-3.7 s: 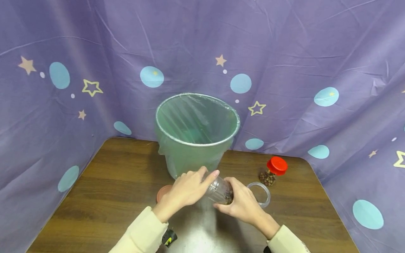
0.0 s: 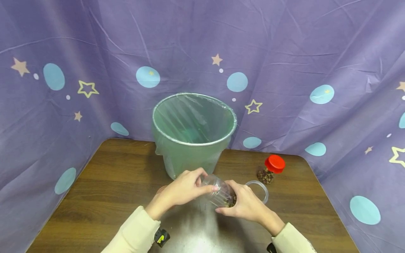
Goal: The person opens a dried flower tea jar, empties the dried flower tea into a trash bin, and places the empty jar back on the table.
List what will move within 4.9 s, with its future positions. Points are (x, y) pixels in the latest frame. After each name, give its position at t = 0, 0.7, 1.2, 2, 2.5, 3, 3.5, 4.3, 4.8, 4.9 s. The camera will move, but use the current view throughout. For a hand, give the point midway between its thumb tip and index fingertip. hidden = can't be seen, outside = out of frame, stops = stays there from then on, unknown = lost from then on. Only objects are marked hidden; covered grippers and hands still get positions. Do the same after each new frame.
small clear jar lid: (210, 185) (211, 188) (210, 188) (209, 186) (209, 187) (210, 187) (208, 184) (205, 182) (201, 181) (200, 180)
left hand: (208, 184) (211, 189) (209, 191) (209, 180) (213, 185) (212, 188) (212, 181) (208, 178) (203, 177) (202, 176)
right hand: (215, 198) (216, 197) (216, 198) (215, 198) (215, 198) (216, 197) (217, 197) (219, 197) (222, 194) (222, 194)

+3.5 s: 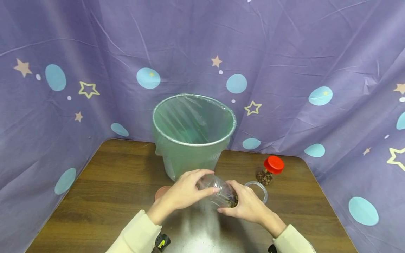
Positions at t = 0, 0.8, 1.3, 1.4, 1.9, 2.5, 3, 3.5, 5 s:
tall clear plastic tea jar: (225, 195) (226, 194) (228, 192) (228, 191) (229, 189) (230, 188) (230, 188) (230, 190) (227, 193)
small clear jar lid: (208, 184) (204, 182) (201, 181) (200, 181) (195, 182) (193, 186) (192, 190) (193, 194) (191, 200)
left hand: (212, 181) (207, 178) (203, 177) (202, 177) (197, 179) (194, 185) (194, 188) (194, 193) (194, 201)
right hand: (216, 197) (218, 197) (221, 195) (222, 194) (223, 192) (223, 192) (223, 193) (223, 193) (221, 197)

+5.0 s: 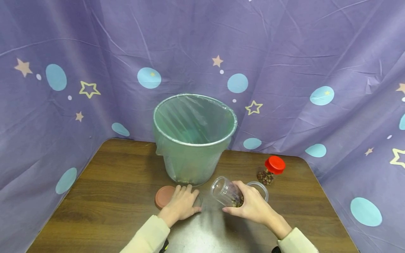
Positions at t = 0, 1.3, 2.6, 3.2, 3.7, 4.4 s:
tall clear plastic tea jar: (228, 193) hidden (232, 189) (235, 189) (240, 184) (243, 177)
left hand: (195, 201) (195, 204) (194, 203) (193, 205) (192, 201) (173, 182)

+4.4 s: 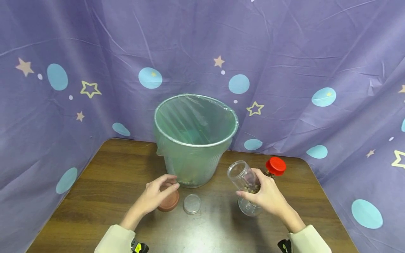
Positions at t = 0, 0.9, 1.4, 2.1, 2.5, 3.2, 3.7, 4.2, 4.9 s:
tall clear plastic tea jar: (244, 179) (256, 171) (258, 166) (260, 161) (259, 152) (252, 138) (251, 127) (250, 120) (246, 114)
left hand: (173, 182) (140, 143) (140, 122) (147, 110) (154, 110) (156, 114) (151, 113) stops
right hand: (236, 182) (247, 176) (250, 170) (252, 165) (252, 156) (245, 143) (245, 134) (245, 127) (243, 118)

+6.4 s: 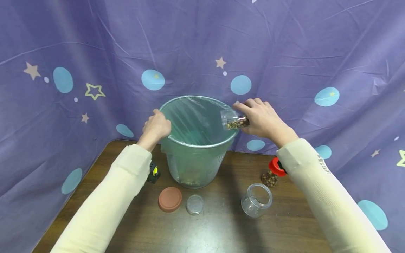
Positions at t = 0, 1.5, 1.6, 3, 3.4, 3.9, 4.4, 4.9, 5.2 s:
tall clear plastic tea jar: (238, 119) (236, 119) (235, 119) (229, 119) stops

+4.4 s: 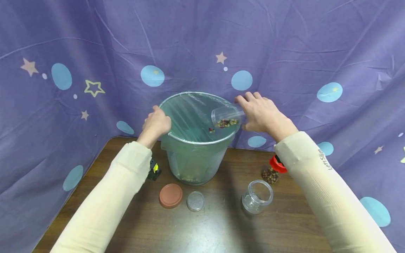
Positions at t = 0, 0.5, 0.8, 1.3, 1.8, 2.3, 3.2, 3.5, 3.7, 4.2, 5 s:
tall clear plastic tea jar: (230, 116) (230, 115) (230, 114) (234, 109) (232, 111) (230, 112) (225, 119) stops
right hand: (236, 115) (235, 113) (233, 113) (240, 104) (238, 101) (232, 101) (219, 108) stops

